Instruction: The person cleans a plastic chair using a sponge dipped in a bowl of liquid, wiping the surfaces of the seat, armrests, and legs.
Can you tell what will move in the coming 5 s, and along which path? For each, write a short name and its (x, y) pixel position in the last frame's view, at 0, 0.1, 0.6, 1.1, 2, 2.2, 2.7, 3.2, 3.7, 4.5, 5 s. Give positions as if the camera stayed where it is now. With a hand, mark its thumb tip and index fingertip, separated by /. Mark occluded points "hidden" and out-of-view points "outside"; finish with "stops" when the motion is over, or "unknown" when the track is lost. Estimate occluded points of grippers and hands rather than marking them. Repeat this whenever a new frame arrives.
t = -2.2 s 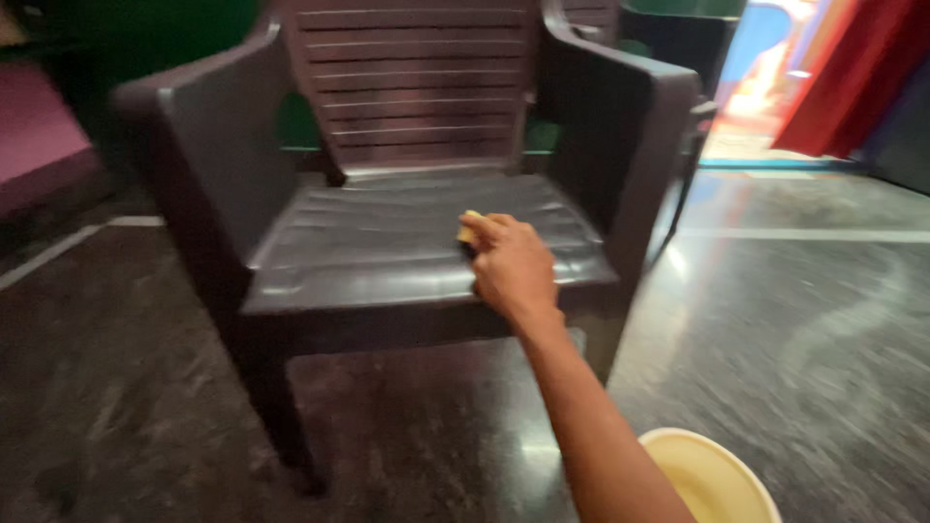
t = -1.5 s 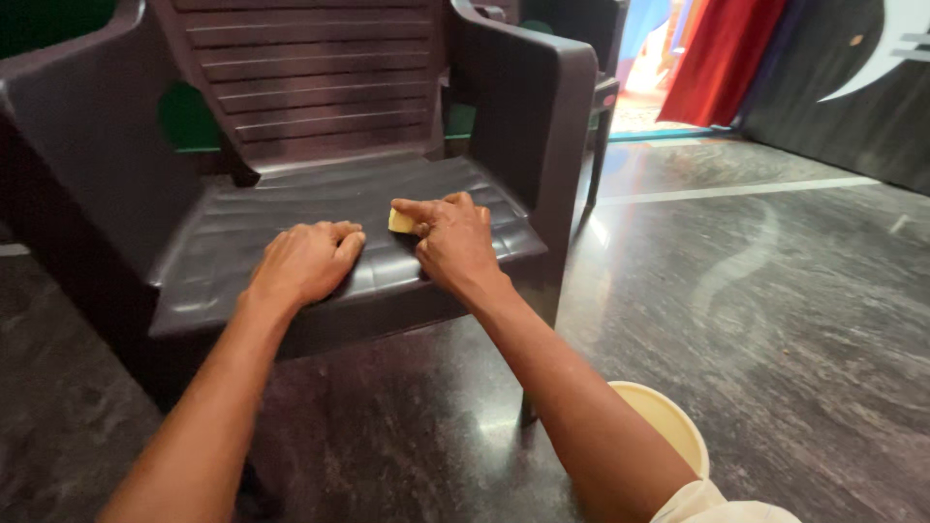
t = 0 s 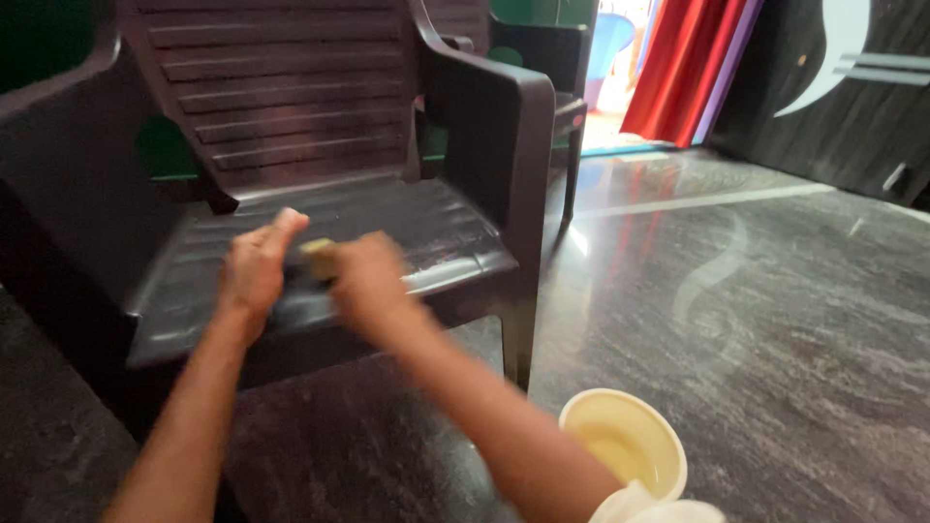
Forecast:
yellow sponge: (318, 257) (271, 301) (357, 279) (423, 237) (273, 259) (149, 310) (275, 278) (446, 229) (431, 243) (466, 256) (444, 307)
left hand: (283, 216)/(299, 221) (257, 209)/(287, 213) (282, 225)/(305, 233) (217, 267)/(215, 265) (28, 354)/(99, 299) outside/(80, 302) (121, 290)/(133, 282) (279, 265)/(280, 279) (325, 257)/(318, 264) (360, 356)/(350, 270) (383, 322)/(355, 266)
right hand: (353, 276)/(326, 260) (331, 313)/(297, 292) (400, 313)/(366, 277) (415, 256)/(393, 239) (252, 290)/(249, 271) (213, 319)/(179, 287) (323, 300)/(288, 264) (456, 255)/(437, 221) (456, 267)/(434, 245) (474, 309)/(453, 264) (470, 316)/(470, 291)

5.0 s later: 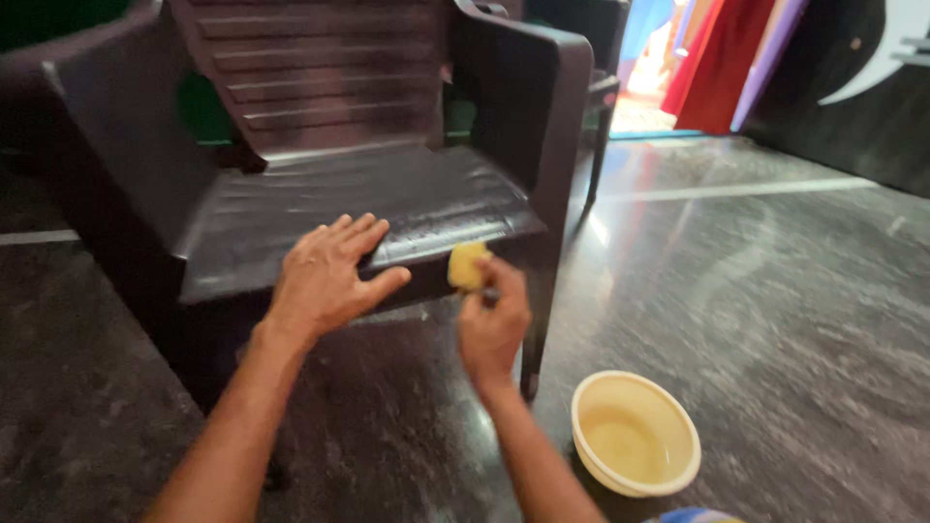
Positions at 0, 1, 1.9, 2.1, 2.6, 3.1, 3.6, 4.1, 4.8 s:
yellow sponge: (468, 266) (453, 268) (511, 272) (562, 265) (520, 263) (482, 307) (533, 288) (531, 273) (531, 241)
left hand: (408, 275)/(383, 219) (412, 260)/(391, 218) (506, 252)/(495, 214) (507, 261)/(494, 216) (499, 251)/(488, 215) (508, 269)/(486, 215) (521, 274)/(473, 218) (488, 257)/(483, 211) (493, 240)/(490, 217)
right hand: (493, 276)/(495, 251) (495, 265)/(497, 264) (533, 273)/(537, 271) (558, 279)/(564, 276) (542, 271)/(541, 263) (526, 295)/(520, 283) (541, 298)/(540, 288) (534, 275)/(556, 254) (546, 252)/(549, 227)

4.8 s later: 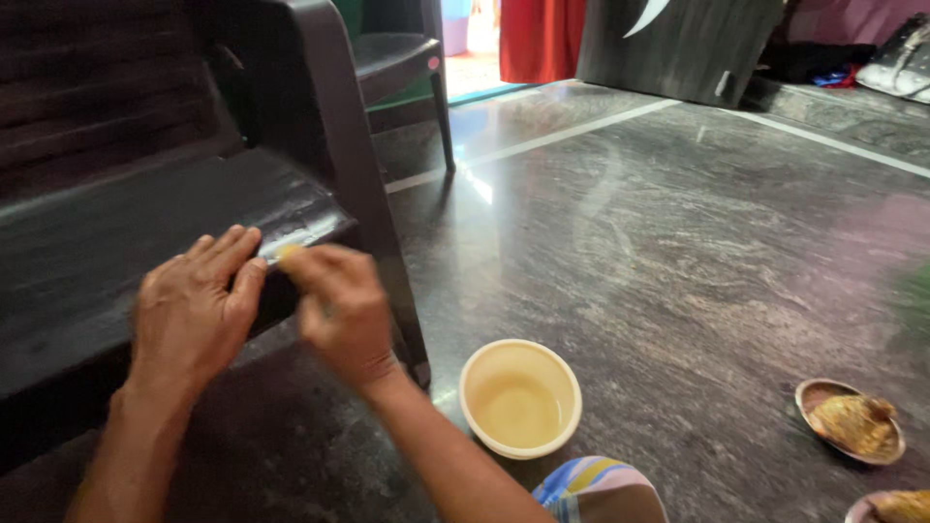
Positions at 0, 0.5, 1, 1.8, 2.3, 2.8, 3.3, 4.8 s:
yellow sponge: (292, 256) (359, 225) (364, 227) (106, 290) outside outside outside outside
left hand: (261, 262)/(255, 232) (257, 253)/(244, 235) (267, 230)/(266, 213) outside outside outside outside outside
right hand: (320, 263)/(309, 232) (370, 236)/(367, 212) (372, 249)/(371, 232) (175, 328)/(110, 279) outside outside outside outside

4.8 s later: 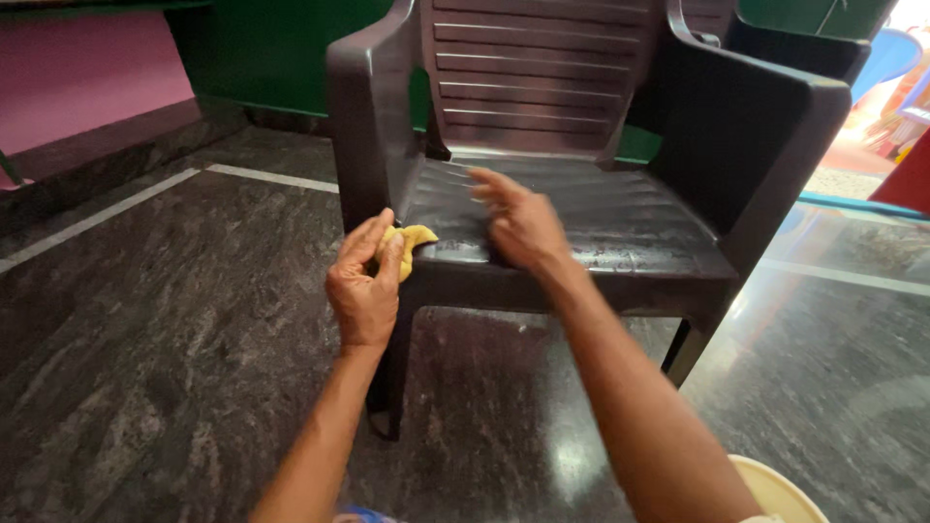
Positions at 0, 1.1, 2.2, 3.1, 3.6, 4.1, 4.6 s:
yellow sponge: (407, 244) (474, 268) (514, 304) (529, 286) (579, 274) (695, 271) (669, 249)
left hand: (399, 236)/(387, 209) (480, 280)/(475, 274) (519, 321)/(512, 318) (537, 294)/(530, 291) (526, 249)/(538, 228) (588, 256)/(580, 231) (598, 268)/(585, 237)
right hand: (495, 217)/(460, 176) (514, 222)/(517, 222) (514, 217)/(513, 219) (515, 218)/(509, 223) (599, 265)/(588, 234) (685, 278)/(672, 271) (669, 262)/(671, 239)

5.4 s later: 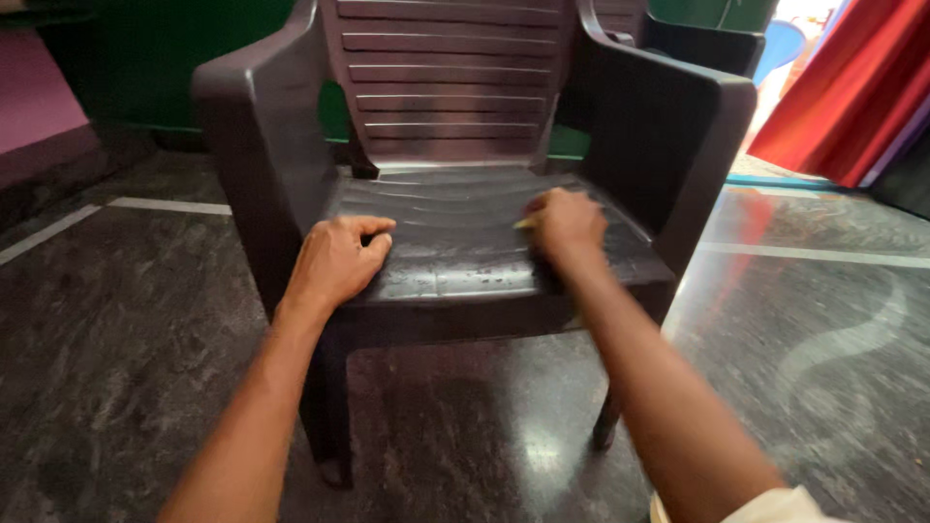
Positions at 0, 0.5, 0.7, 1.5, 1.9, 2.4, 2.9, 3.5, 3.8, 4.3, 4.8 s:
yellow sponge: (529, 222) (468, 237) (386, 256) (543, 261) (624, 263) (637, 298) (677, 301) (677, 304) (634, 316) (608, 281) (585, 286)
dark brown plastic armchair: (474, 221) (474, 221) (474, 221) (474, 221) (474, 221) (474, 221) (474, 221) (510, 224) (477, 239) (488, 232) (498, 240)
left hand: (387, 234)/(391, 223) (382, 214)/(369, 237) (384, 215)/(382, 235) (429, 259)/(422, 245) (493, 253)/(487, 235) (569, 266)/(566, 241) (567, 293)/(558, 249) (616, 333)/(657, 252) (555, 339)/(603, 269) (551, 344)/(552, 273) (587, 282)/(588, 251)
right hand: (506, 227)/(505, 214) (459, 235)/(458, 226) (403, 267)/(389, 246) (574, 272)/(544, 263) (658, 276)/(641, 258) (645, 310)/(655, 279) (652, 310)/(667, 303) (672, 313)/(679, 297) (637, 323)/(641, 305) (623, 304)/(621, 289) (594, 316)/(595, 309)

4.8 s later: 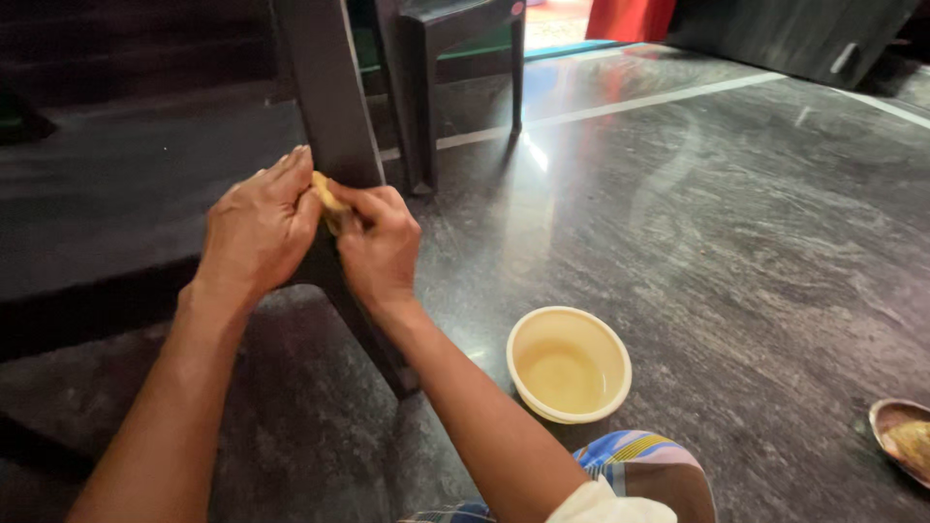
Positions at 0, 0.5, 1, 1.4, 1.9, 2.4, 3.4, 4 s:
yellow sponge: (328, 196) (333, 212) (327, 196) (351, 211) (396, 317) (395, 314) (393, 331) (410, 351)
left hand: (315, 190)/(311, 153) (323, 206)/(307, 171) (323, 209)/(311, 178) (320, 220)/(303, 182) (321, 224)/(307, 186) (324, 239)/(321, 204) (399, 344)/(396, 338) (404, 340)/(407, 349)
right hand: (353, 227)/(351, 218) (356, 234)/(353, 223) (344, 218)/(342, 205) (357, 235)/(369, 231) (396, 313)/(400, 313) (391, 312)/(396, 306) (408, 342)/(408, 335) (417, 350)/(416, 346)

